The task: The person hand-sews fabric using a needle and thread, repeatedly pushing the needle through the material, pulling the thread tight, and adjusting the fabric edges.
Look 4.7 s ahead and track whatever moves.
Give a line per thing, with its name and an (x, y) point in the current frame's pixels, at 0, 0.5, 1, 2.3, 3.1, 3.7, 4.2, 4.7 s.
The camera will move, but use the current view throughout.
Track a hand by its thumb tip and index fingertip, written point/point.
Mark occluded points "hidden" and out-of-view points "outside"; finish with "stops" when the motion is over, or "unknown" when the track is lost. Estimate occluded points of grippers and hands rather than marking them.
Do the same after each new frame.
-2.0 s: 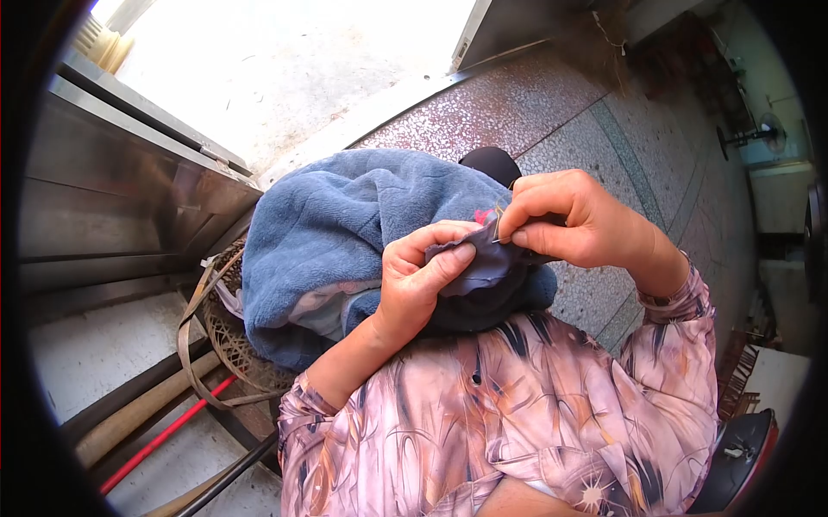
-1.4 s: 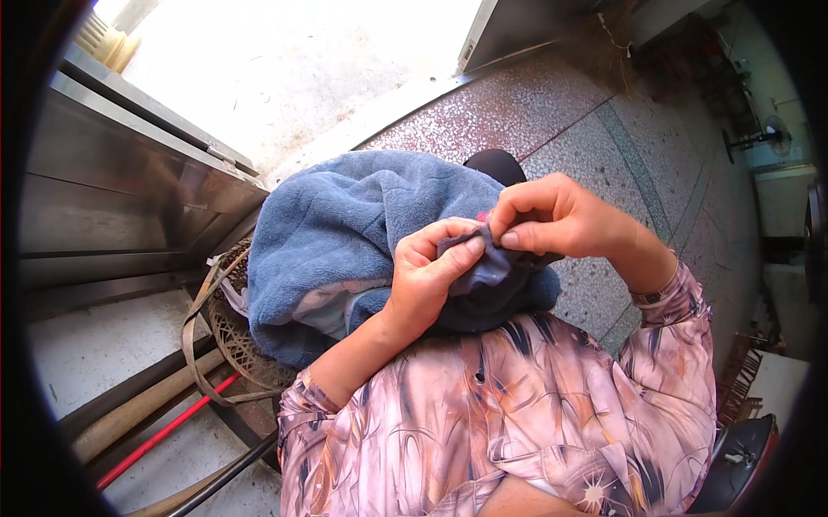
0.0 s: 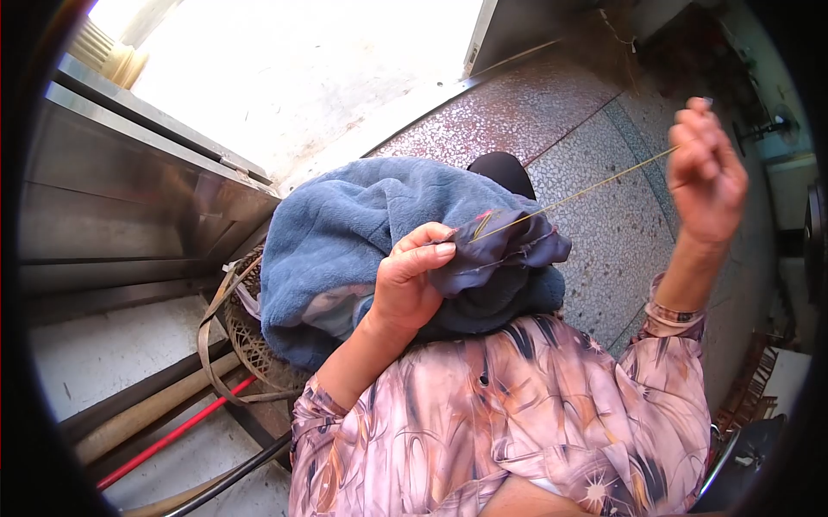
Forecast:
sewing needle with yellow thread: (705, 106) (785, 171) hidden (482, 235) stops
left hand: (436, 252)/(452, 235) (442, 244)/(452, 229) (461, 243)/(468, 229) (448, 247)/(459, 231) (450, 245)/(457, 232) (450, 243)/(459, 230) (460, 248)/(458, 236) (453, 244)/(458, 237)
right hand: (717, 129)/(707, 118) (787, 181)/(785, 182) (691, 162)/(682, 147) (504, 232)/(502, 233) (492, 226)/(494, 228) (493, 227)/(494, 230) (497, 223)/(497, 225) (493, 229)/(491, 231)

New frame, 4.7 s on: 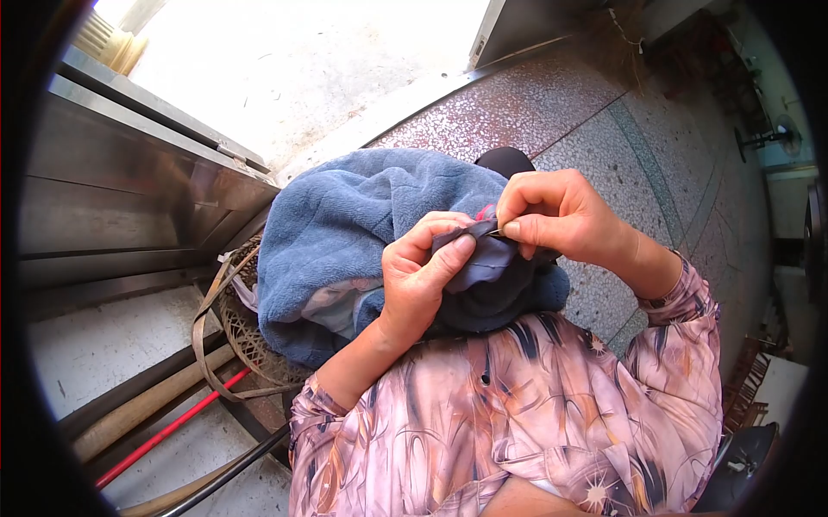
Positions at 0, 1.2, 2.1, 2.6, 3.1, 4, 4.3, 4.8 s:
blue fleece jacket with grey and red fabric: (405, 251) (402, 256) (402, 259) (398, 255) (397, 257) (381, 253) stops
sewing needle with yellow thread: (495, 231) (474, 221) (588, 192) (772, 137) (774, 143) (452, 246) (471, 232) (458, 192)
left hand: (467, 243)/(471, 236) (463, 244)/(473, 227) (454, 245)/(467, 230) (439, 238)/(446, 231) (432, 239)/(438, 231) (450, 260)/(452, 242) (448, 249)/(452, 232) (423, 241)/(435, 218)
right hand: (510, 230)/(507, 232) (509, 237)/(488, 214) (613, 187)/(586, 184) (780, 157)/(774, 131) (780, 160)/(779, 149) (472, 229)/(465, 231) (487, 228)/(489, 231) (486, 193)/(478, 186)

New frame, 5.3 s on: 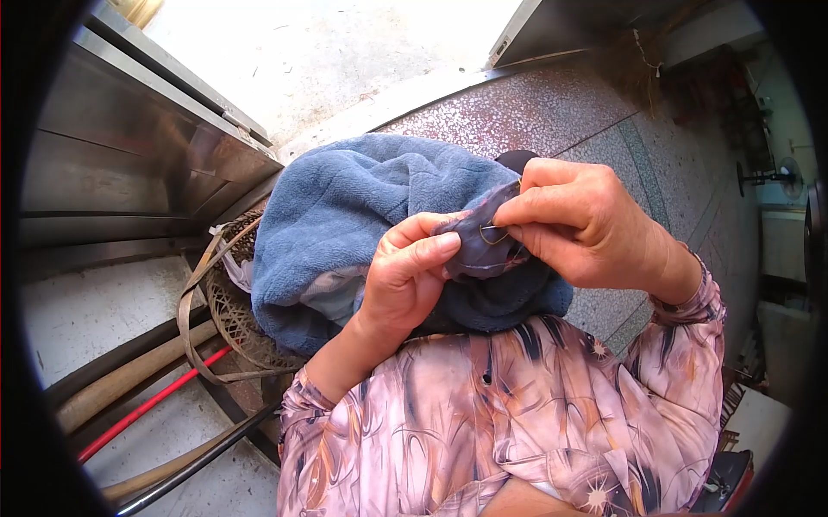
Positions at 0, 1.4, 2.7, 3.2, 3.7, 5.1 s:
blue fleece jacket with grey and red fabric: (404, 238) (404, 239) (408, 255) (412, 258) (403, 251) (406, 247)
sewing needle with yellow thread: (489, 227) (491, 240) (791, 181) (764, 160) (489, 243) (493, 234)
left hand: (446, 240)/(464, 216) (466, 236)/(475, 222) (431, 239)/(443, 225) (446, 238)/(458, 228) (459, 243)/(465, 232) (456, 239)/(466, 226)
right hand: (525, 230)/(516, 225) (511, 239)/(501, 237) (794, 194)/(796, 199) (774, 179)/(770, 164) (533, 248)/(521, 243) (516, 233)/(504, 234)

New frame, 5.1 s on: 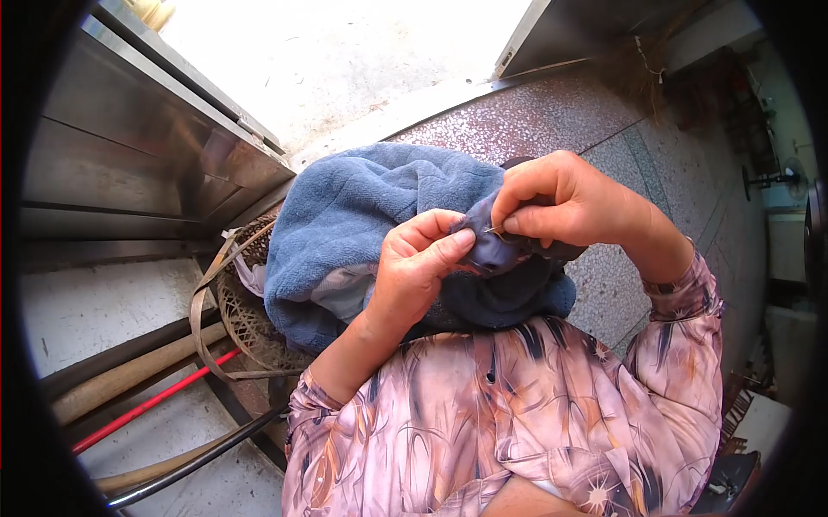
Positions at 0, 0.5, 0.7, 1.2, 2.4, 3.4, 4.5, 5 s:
blue fleece jacket with grey and red fabric: (414, 242) (414, 240) (416, 242) (423, 246) (410, 248) (436, 234) stops
sewing needle with yellow thread: (494, 229) (483, 224) (464, 222) (608, 174) (798, 163) (507, 184) (586, 248) (601, 179)
left hand: (460, 235)/(469, 223) (468, 233)/(480, 223) (468, 231)/(480, 219) (449, 226)/(460, 213) (438, 225)/(449, 216) (511, 227)/(509, 205) (435, 222)/(449, 203) (456, 240)/(462, 218)
right hand: (515, 227)/(504, 228) (499, 236)/(489, 224) (490, 247)/(479, 220) (632, 156)/(606, 167) (800, 171)/(799, 160) (517, 210)/(513, 215) (577, 285)/(581, 278) (601, 208)/(601, 200)

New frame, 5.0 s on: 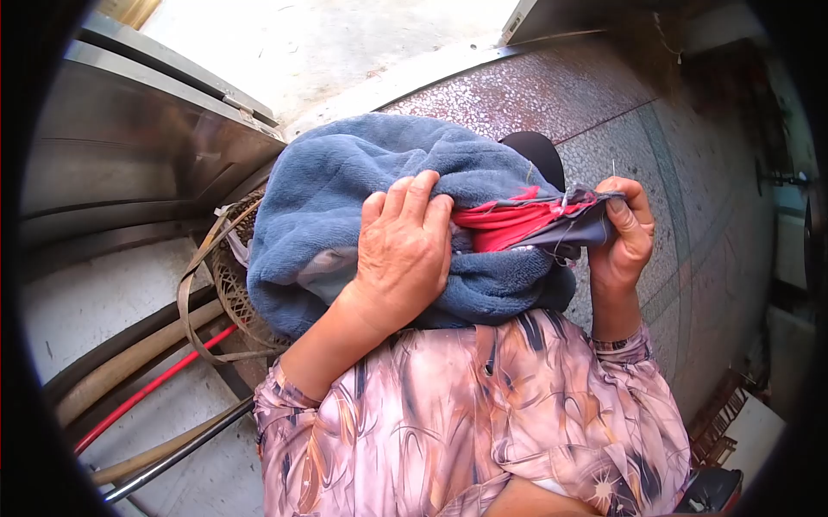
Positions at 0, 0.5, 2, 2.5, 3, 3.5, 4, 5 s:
blue fleece jacket with grey and red fabric: (414, 226) (414, 233) (438, 245) (452, 242) (444, 236) (443, 236) (438, 251) (434, 241)
sewing needle with yellow thread: (613, 169) (618, 134) hidden hidden hidden hidden (634, 292) hidden
left hand: (440, 230)/(447, 206) (471, 335)/(482, 322) (521, 325)/(520, 325) (529, 326)/(569, 303) (514, 271)/(525, 250) (494, 291)/(506, 287) (486, 296)/(494, 295) (477, 291)/(485, 280)
right hand: (611, 204)/(612, 193) (627, 164)/(619, 149) (643, 227)/(636, 218) (656, 274)/(648, 262) (641, 287)/(638, 273) (609, 258)/(614, 248) (643, 337)/(637, 323) (635, 263)/(626, 251)

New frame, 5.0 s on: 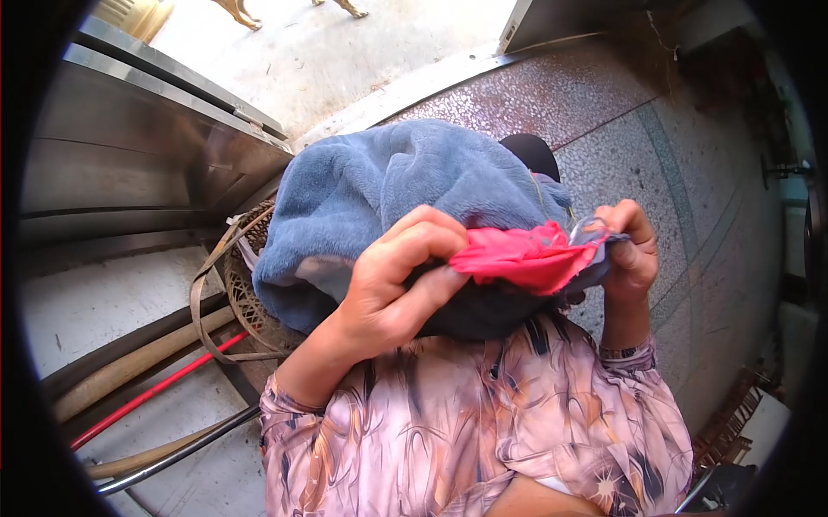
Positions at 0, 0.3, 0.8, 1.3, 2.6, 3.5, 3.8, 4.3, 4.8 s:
blue fleece jacket with grey and red fabric: (419, 230) (407, 255) (341, 244) (331, 243) (318, 259) (327, 254) (339, 249) stops
sewing needle with yellow thread: hidden hidden hidden (476, 249) (438, 297) (427, 253) (410, 233) (417, 247) (418, 290)
left hand: (457, 273)/(463, 262) (352, 384)/(367, 383) (334, 276)/(319, 272) (358, 271)/(350, 254) (349, 299)/(347, 290) (339, 274)/(346, 262) (336, 274)/(339, 255) (341, 277)/(318, 266) (335, 285)/(333, 276)
right hand: (619, 246)/(611, 237) (577, 245)/(573, 233) (495, 266)/(501, 251) (509, 297)/(497, 285) (459, 325)/(448, 319) (448, 284)/(439, 272) (428, 309)/(424, 259) (435, 293)/(428, 272) (459, 308)/(433, 307)

